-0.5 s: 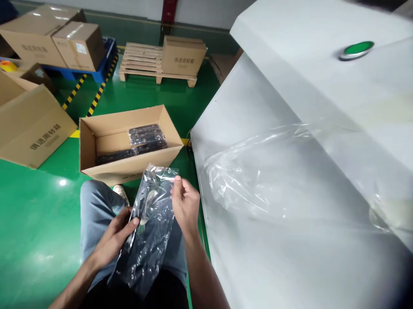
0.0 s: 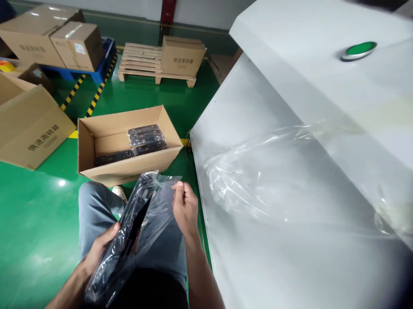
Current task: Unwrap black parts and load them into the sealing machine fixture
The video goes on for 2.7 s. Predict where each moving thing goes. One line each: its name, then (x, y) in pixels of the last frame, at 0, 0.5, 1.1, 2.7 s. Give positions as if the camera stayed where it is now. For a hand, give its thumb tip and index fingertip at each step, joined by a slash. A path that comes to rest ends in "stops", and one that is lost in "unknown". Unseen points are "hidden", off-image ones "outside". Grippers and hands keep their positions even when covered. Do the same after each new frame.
long black plastic part: (128, 232) (122, 232) (134, 214) (131, 226)
small clear plastic bag: (142, 230) (140, 226) (157, 223) (153, 214)
right hand: (180, 182)/(171, 188) (182, 180)/(174, 190) (193, 178)/(183, 185) (153, 193)/(149, 189)

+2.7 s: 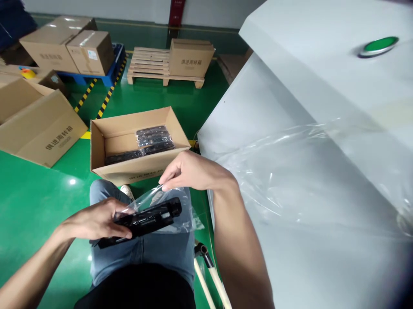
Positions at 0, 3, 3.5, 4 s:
long black plastic part: (141, 222) (134, 152) stops
small clear plastic bag: (163, 210) (143, 143) stops
open cardboard box of wrapped parts: (137, 146) hidden (148, 155) (147, 153)
right hand: (164, 189)/(160, 185) (187, 192)/(183, 193) (188, 185)/(182, 185) (185, 181)/(181, 183)

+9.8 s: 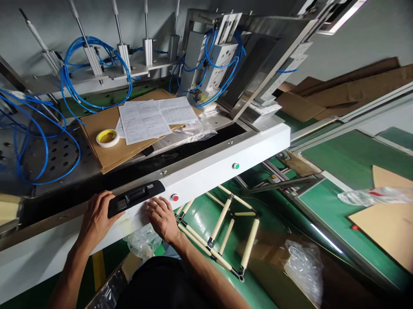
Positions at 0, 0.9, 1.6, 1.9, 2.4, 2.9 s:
long black plastic part: (136, 197) (124, 196) (115, 202) (122, 199) (133, 204) (123, 197)
left hand: (123, 208)/(115, 196) (103, 234)/(97, 228) (91, 211)/(84, 206) (121, 208)/(115, 190) (123, 216)/(121, 199) (119, 211)/(114, 198)
right hand: (149, 214)/(144, 211) (144, 207)/(138, 205) (137, 190)/(129, 186) (137, 189)/(128, 183) (137, 210)/(123, 204) (130, 199)/(127, 192)

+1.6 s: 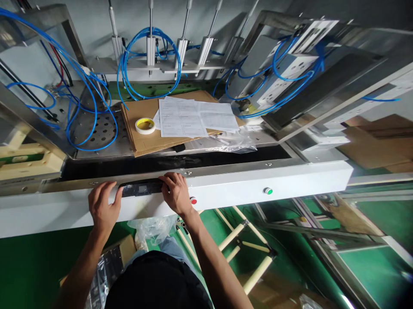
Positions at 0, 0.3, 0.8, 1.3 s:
long black plastic part: (143, 187) (149, 186) (158, 194) (151, 185)
left hand: (123, 187)/(118, 181) (146, 194)/(145, 176) (146, 202)/(147, 186) (146, 196)/(145, 183)
right hand: (165, 183)/(157, 176) (165, 182)/(157, 173) (161, 201)/(150, 191) (156, 189)/(154, 182)

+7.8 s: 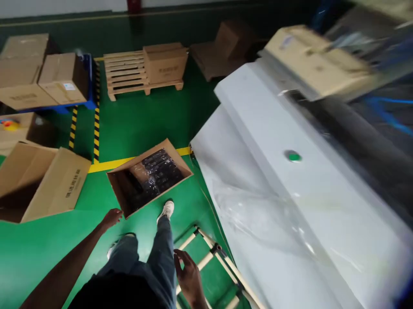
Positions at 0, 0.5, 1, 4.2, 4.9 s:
long black plastic part: (136, 183) (138, 177) (136, 174) (305, 185) (410, 177)
small clear plastic bag: hidden (140, 177) (140, 177) outside outside
left hand: (126, 210)/(124, 214) (140, 181)/(134, 184) (139, 179)/(132, 182) (316, 193)/(295, 172) outside/(381, 169)
right hand: (177, 252)/(172, 249) (191, 227)/(190, 233) (181, 210)/(179, 217) outside outside

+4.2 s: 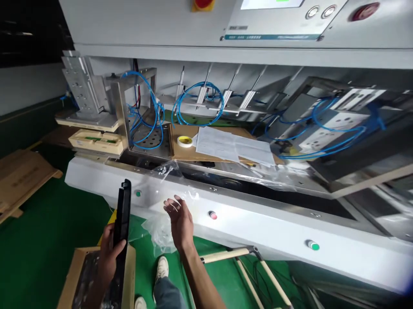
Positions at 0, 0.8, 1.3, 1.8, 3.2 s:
long black plastic part: (121, 233) (146, 185) (144, 169) hidden (150, 153)
small clear plastic bag: (165, 191) (185, 176) (177, 167) (192, 173) (192, 173)
left hand: (127, 232)/(120, 221) (150, 194)/(140, 187) (144, 175)/(138, 173) unknown
right hand: (180, 197)/(171, 195) (186, 181)/(184, 176) (180, 180)/(187, 167) (182, 179)/(186, 167) (186, 180)/(195, 172)

